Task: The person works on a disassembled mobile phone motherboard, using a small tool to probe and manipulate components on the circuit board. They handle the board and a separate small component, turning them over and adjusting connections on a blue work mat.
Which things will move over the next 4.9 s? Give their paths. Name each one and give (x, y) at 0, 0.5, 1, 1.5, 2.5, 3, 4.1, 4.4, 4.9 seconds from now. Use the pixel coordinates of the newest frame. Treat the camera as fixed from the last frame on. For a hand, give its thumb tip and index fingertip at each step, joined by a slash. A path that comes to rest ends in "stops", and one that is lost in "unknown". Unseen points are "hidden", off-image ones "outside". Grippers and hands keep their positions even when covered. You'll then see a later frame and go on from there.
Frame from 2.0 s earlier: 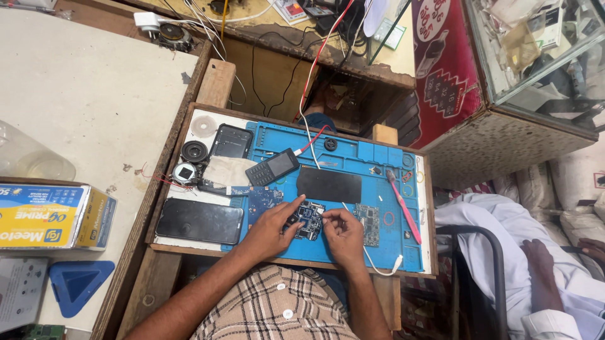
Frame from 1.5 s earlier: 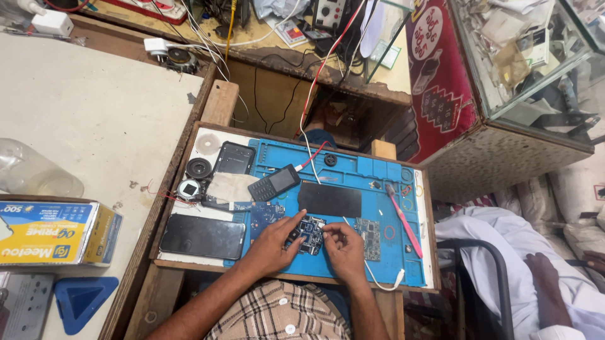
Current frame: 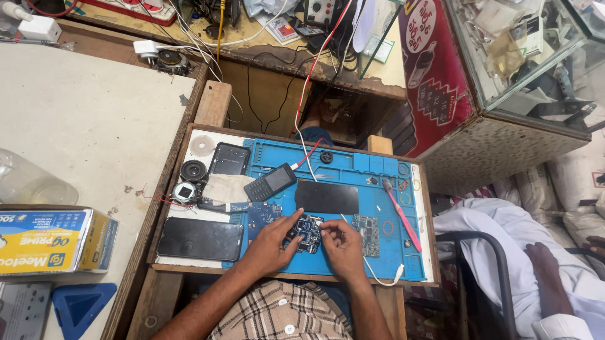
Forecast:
right hand: (322, 232)/(321, 226) (323, 232)/(322, 226) (323, 232)/(322, 225) (323, 232)/(323, 224) (323, 232)/(324, 220) (323, 232)/(326, 211) (323, 231)/(323, 214) stops

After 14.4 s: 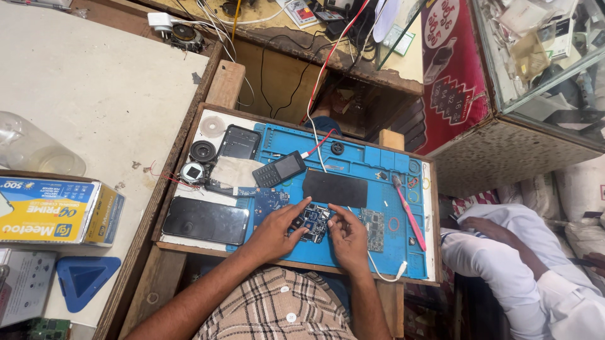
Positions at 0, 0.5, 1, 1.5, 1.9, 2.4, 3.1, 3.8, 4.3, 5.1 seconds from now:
left hand: (307, 232)/(311, 195) (307, 232)/(311, 195) (306, 232)/(311, 195) (308, 231)/(312, 195) (314, 231)/(317, 195) (313, 232)/(316, 197) (317, 241)/(318, 196) stops
right hand: (329, 223)/(329, 207) (329, 223)/(329, 206) (330, 221)/(329, 206) (333, 220)/(332, 206) (341, 217)/(337, 204) (344, 224)/(342, 205) (338, 222)/(339, 210) (340, 221)/(339, 216) (337, 224)/(337, 220) (339, 224)/(337, 223)

